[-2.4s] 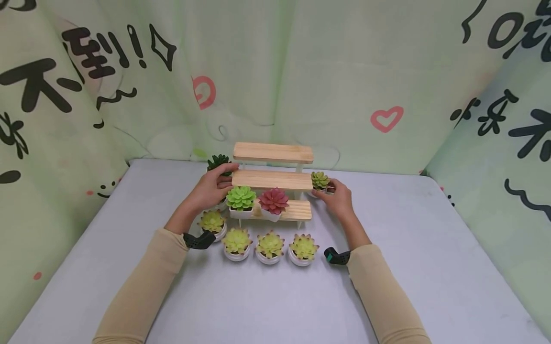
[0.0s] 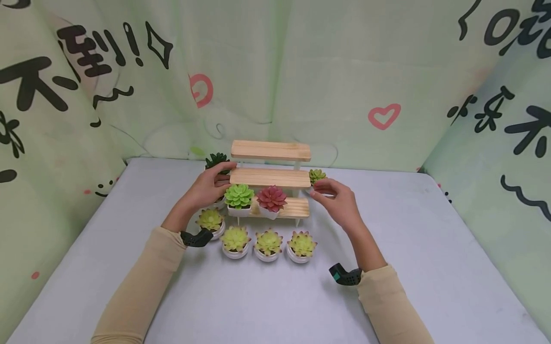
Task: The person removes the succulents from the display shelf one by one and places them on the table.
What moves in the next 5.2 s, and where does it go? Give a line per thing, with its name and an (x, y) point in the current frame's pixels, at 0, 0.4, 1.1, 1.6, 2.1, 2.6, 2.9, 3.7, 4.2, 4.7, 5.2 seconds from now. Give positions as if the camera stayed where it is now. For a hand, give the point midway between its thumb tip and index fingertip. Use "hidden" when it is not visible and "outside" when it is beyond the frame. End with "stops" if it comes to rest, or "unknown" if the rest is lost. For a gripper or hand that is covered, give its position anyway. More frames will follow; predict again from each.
red succulent in white pot: (271, 202) (271, 202) (271, 202) (271, 202) (271, 202) (273, 201) (277, 199) (293, 193) (307, 189) (320, 185) (323, 184)
right hand: (318, 188) (315, 188) (295, 201) (284, 203) (282, 204) (284, 202) (287, 201) (303, 194) (317, 188) (328, 184) (333, 184)

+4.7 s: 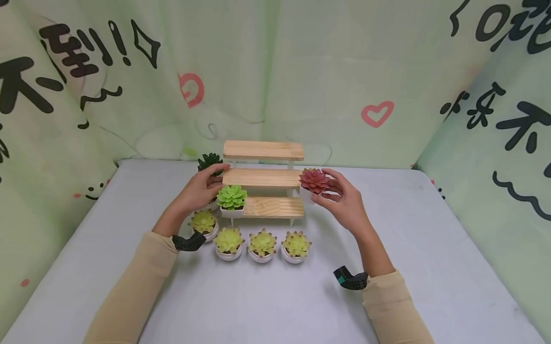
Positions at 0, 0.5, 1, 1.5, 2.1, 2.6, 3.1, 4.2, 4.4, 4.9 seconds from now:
red succulent in white pot: (313, 184) (317, 183) (318, 185) (318, 187) (316, 197) stops
right hand: (322, 183) (327, 183) (327, 183) (327, 185) (327, 196) (326, 198) (327, 199) (326, 197) (326, 196) (332, 189)

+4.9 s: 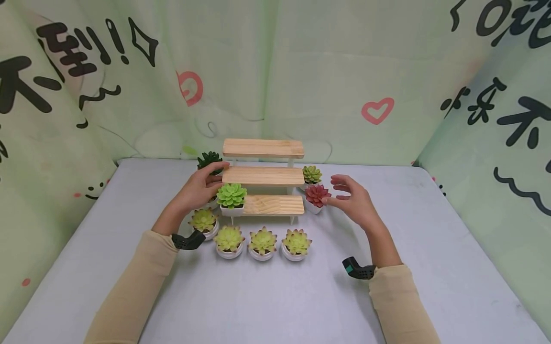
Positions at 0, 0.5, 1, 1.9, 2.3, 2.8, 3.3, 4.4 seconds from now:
right hand: (332, 187) (325, 186) (308, 190) (278, 195) (264, 193) (249, 193) (242, 193) (247, 195)

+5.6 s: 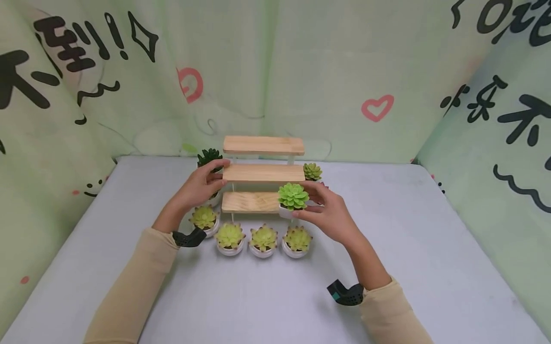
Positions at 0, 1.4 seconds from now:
bright green succulent in white pot: (293, 200) (325, 217)
right hand: (302, 198) (334, 215)

